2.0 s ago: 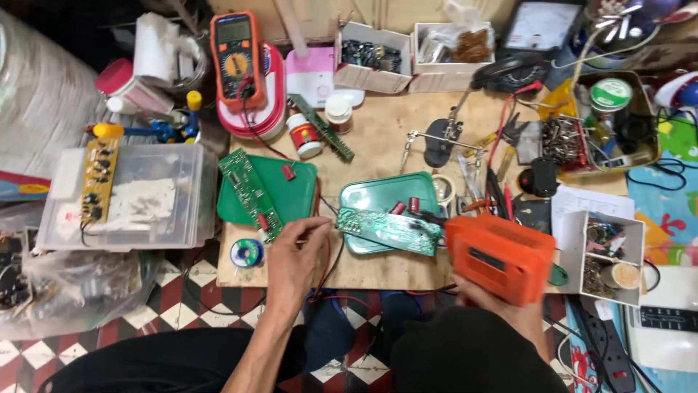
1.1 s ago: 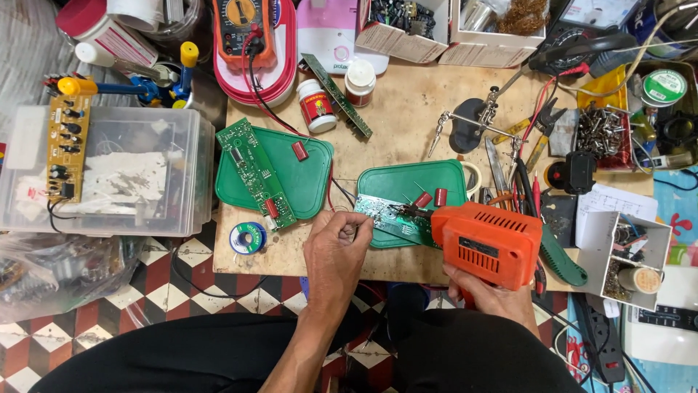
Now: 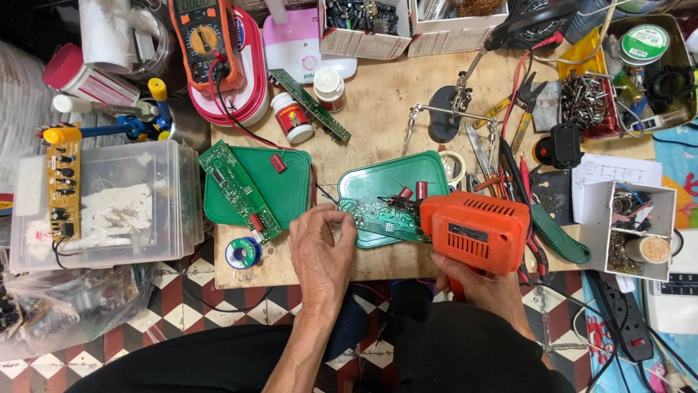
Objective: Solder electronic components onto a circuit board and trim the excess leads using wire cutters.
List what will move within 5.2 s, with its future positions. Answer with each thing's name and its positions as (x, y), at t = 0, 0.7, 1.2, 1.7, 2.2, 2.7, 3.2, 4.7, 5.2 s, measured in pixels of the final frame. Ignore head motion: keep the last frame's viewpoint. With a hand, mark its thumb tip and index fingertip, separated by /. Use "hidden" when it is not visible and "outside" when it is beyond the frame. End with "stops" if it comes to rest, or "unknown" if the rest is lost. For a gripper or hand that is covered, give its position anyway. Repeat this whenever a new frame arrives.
orange soldering gun: (474, 230) (478, 229) (466, 232) (467, 230) (468, 230) (463, 230) (466, 230) (457, 231) (456, 231)

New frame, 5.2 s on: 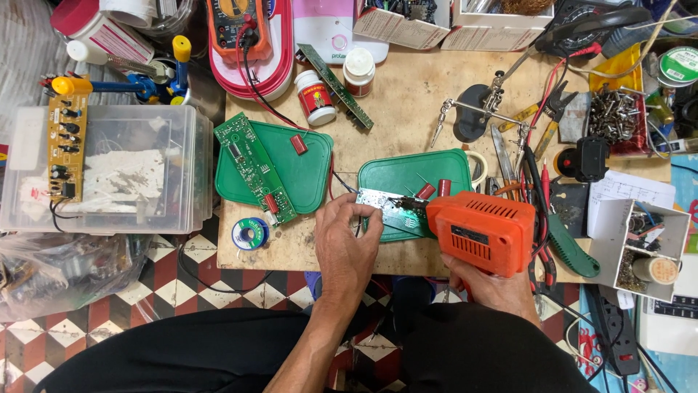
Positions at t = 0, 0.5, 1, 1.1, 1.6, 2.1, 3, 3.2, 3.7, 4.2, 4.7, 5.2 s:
orange soldering gun: (481, 231) (482, 231) (482, 232) (482, 232) (481, 231) (508, 233) (535, 238) (537, 241) (539, 237) (542, 234) (529, 233) (527, 227)
red film capacitor: (299, 144) (299, 144) (299, 144) (299, 144) (299, 144) (299, 144) (299, 144) (299, 144) (299, 144) (299, 144) (305, 143) (367, 201)
left hand: (378, 214)/(372, 215) (378, 214)/(373, 214) (378, 213)/(373, 214) (379, 213)/(373, 214) (379, 211)/(374, 212) (356, 256)/(350, 247) (319, 257)/(318, 279) (312, 275)/(320, 273) (230, 265)/(254, 255) (302, 209)/(302, 193) (309, 154)/(298, 132) (374, 210)/(359, 192)
right hand: (451, 255)/(450, 255) (452, 256)/(452, 255) (453, 257)/(452, 254) (452, 256)/(452, 253) (453, 256)/(453, 252) (466, 255)/(466, 254) (480, 250)/(495, 230) (475, 254)/(505, 209) unknown

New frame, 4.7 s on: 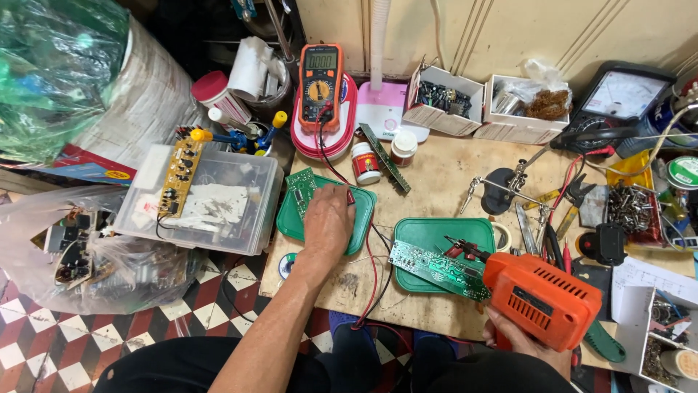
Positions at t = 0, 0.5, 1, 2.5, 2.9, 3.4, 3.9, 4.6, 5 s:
orange soldering gun: (541, 299) (538, 287) (527, 286) (508, 284) stops
red film capacitor: (350, 198) (398, 251) (411, 260) stops
left hand: (352, 207)/(345, 189) (403, 259)/(391, 243) (420, 267)/(405, 257) stops
right hand: (491, 312)/(530, 265) (492, 309)/(495, 300) (490, 314)/(491, 317) (481, 318)/(485, 318) (479, 317)/(481, 312) (479, 316)/(482, 315) (481, 315)/(484, 311) (479, 312)/(483, 306) (477, 313)/(482, 305)

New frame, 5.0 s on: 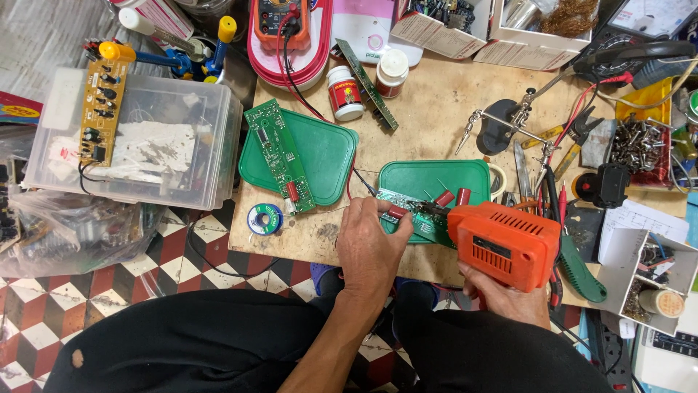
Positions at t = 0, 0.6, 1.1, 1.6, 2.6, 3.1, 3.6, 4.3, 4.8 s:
orange soldering gun: (503, 245) (499, 242) (500, 243) (521, 243) outside (687, 267) (683, 234) stops
long green circuit board with short wires: (423, 222) (423, 222) (423, 222) (423, 222) (423, 222) (423, 222) (423, 222) (408, 184) (430, 204)
red film capacitor: (397, 212) (397, 210) (397, 211) (399, 211) (390, 199) (392, 203) (397, 184) (387, 184) (413, 191)
left hand: (403, 217)/(386, 210) (405, 216)/(387, 209) (404, 217)/(386, 209) (404, 217)/(388, 210) (401, 206)/(381, 198) (400, 207)/(382, 201) (407, 192)/(388, 182) (396, 192)/(379, 179) (404, 199)/(405, 185)
right hand: (463, 265)/(468, 256) (463, 265)/(467, 260) (466, 260)/(468, 257) (472, 262)/(475, 257) (637, 268)/(614, 272) (639, 264)/(628, 273) unknown

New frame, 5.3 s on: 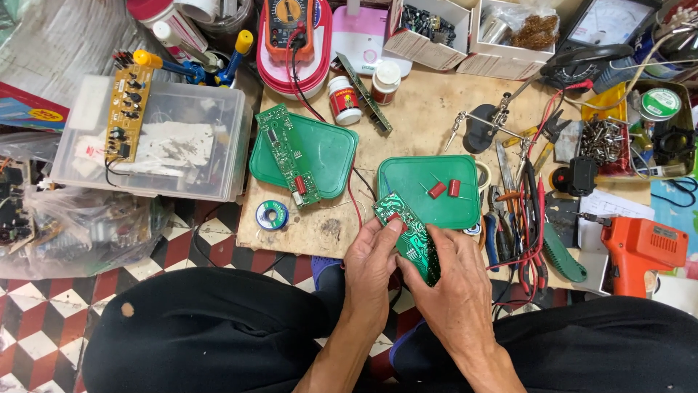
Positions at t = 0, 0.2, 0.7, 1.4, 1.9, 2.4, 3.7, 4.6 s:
long green circuit board with short wires: (412, 239) (412, 240) (417, 261) (419, 257) (420, 254) (416, 243) (414, 244) (421, 261)
red film capacitor: (397, 222) (396, 222) (402, 228) (409, 233) (416, 234) stops
left hand: (394, 223)/(394, 215) (394, 223)/(391, 216) (403, 227)/(410, 219) (416, 238)/(405, 223) (423, 240)/(411, 223) (424, 242)/(412, 224) (429, 242)/(420, 221) (425, 239)/(417, 220)
right hand: (402, 260)/(431, 222) (400, 260)/(430, 224) (432, 236)/(427, 222) (423, 231)/(422, 228) (426, 231)/(424, 226) (424, 232)/(423, 225) (432, 232)/(429, 229) (435, 232)/(432, 236)

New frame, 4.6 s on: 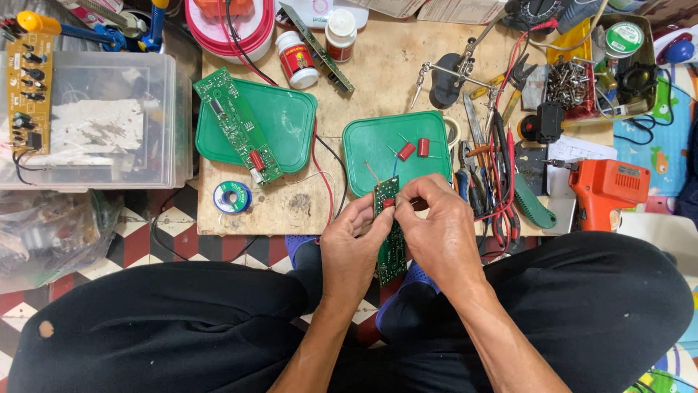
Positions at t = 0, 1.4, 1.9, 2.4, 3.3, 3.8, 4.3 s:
long green circuit board with short wires: (390, 235) (392, 240) (390, 244) (388, 242) (378, 233) (378, 221) (381, 228)
red film capacitor: (388, 204) (382, 206) (379, 206) (380, 208) (364, 200) stops
left hand: (393, 210)/(383, 190) (387, 206)/(387, 192) (384, 204)/(385, 194) (383, 205)/(384, 194) (365, 195)/(347, 190) (351, 187)/(345, 184) (355, 191)/(350, 187)
right hand: (402, 202)/(400, 207) (401, 201)/(393, 190) (397, 202)/(389, 193) (396, 202)/(389, 194) (422, 223)/(416, 228) (521, 212)/(515, 215) (477, 201)/(466, 202)

